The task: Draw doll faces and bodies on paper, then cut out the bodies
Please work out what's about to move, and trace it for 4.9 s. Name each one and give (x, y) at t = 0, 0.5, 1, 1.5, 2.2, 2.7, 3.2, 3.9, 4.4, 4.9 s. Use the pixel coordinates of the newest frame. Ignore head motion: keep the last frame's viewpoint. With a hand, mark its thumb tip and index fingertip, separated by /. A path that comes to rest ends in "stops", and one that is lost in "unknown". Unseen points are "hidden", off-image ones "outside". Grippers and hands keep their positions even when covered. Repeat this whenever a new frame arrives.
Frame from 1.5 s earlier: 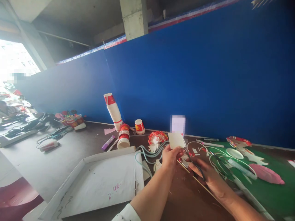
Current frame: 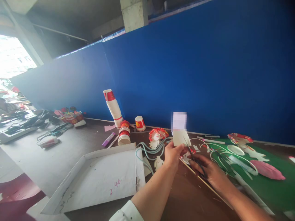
white paper piece: (181, 138) (181, 138) (181, 138) (184, 139) (185, 139) stops
left hand: (187, 143)/(183, 142) (187, 143)/(182, 142) (187, 143)/(182, 142) (190, 144)/(185, 143) (192, 144)/(187, 145) (191, 144)/(186, 144) (191, 144)/(187, 144) (190, 145)/(187, 144) (191, 145)/(189, 145) (193, 145)/(190, 145)

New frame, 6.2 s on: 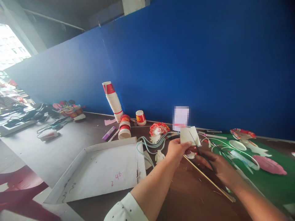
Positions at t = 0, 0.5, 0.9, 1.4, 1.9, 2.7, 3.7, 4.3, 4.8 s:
left hand: (193, 142)/(192, 142) (192, 142)/(191, 144) (193, 142)/(191, 143) (190, 138)/(187, 141) (191, 141)/(189, 143) (190, 140)/(189, 143) (190, 141)/(189, 143) (195, 141)/(193, 143) (200, 143)/(197, 143)

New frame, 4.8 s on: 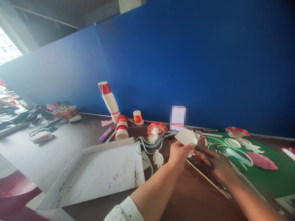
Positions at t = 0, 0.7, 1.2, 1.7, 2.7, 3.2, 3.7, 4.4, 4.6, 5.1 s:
white paper piece: (187, 136) (189, 140) (192, 141) (192, 141) (192, 141) (191, 141) (190, 141) (189, 142) stops
black-handled scissors: (200, 150) (201, 151) (205, 152) (206, 152) (206, 152) (205, 152) (205, 152) (203, 153) stops
left hand: (197, 142)/(194, 142) (193, 140)/(189, 142) (196, 143)/(192, 145) (197, 143)/(194, 146) (197, 144)/(193, 145) (196, 144)/(193, 145) (195, 144)/(193, 143) (192, 141)/(190, 140) stops
right hand: (195, 152)/(190, 148) (195, 150)/(192, 153) (197, 150)/(194, 156) (197, 149)/(195, 156) (196, 152)/(196, 155) (196, 153)/(202, 162) (197, 155)/(203, 163) (196, 156)/(202, 164) (195, 157)/(197, 162) (196, 157)/(192, 157)

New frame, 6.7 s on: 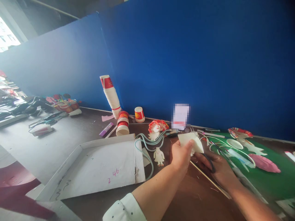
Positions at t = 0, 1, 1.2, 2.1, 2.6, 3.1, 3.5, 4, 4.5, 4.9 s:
white paper piece: (191, 141) (190, 141) (191, 141) (190, 140) (188, 141) (185, 138) stops
black-handled scissors: (203, 155) (203, 154) (203, 154) (203, 154) (201, 151) (200, 150) stops
left hand: (194, 140)/(192, 140) (193, 139)/(191, 139) (194, 140)/(191, 139) (195, 141)/(191, 140) (193, 139)/(188, 139) (188, 136)/(186, 138) (187, 138)/(185, 137) stops
right hand: (195, 153)/(197, 161) (194, 155)/(196, 161) (194, 155)/(195, 159) (194, 153)/(202, 165) (194, 153)/(199, 162) (194, 154)/(191, 152) (195, 153)/(189, 152) (195, 154)/(189, 151) (195, 154)/(189, 153) (196, 152)/(190, 154)

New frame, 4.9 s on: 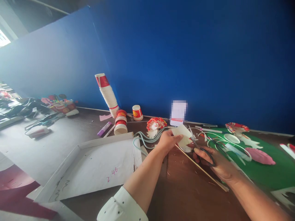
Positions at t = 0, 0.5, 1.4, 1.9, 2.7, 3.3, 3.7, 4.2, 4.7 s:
left hand: (186, 135)/(185, 134) (185, 136)/(184, 134) (190, 140)/(186, 138) stops
right hand: (194, 148)/(188, 150) (193, 149)/(188, 151) (192, 149)/(197, 159) (192, 149)/(189, 149) (193, 148)/(193, 155) (192, 148)/(196, 159) stops

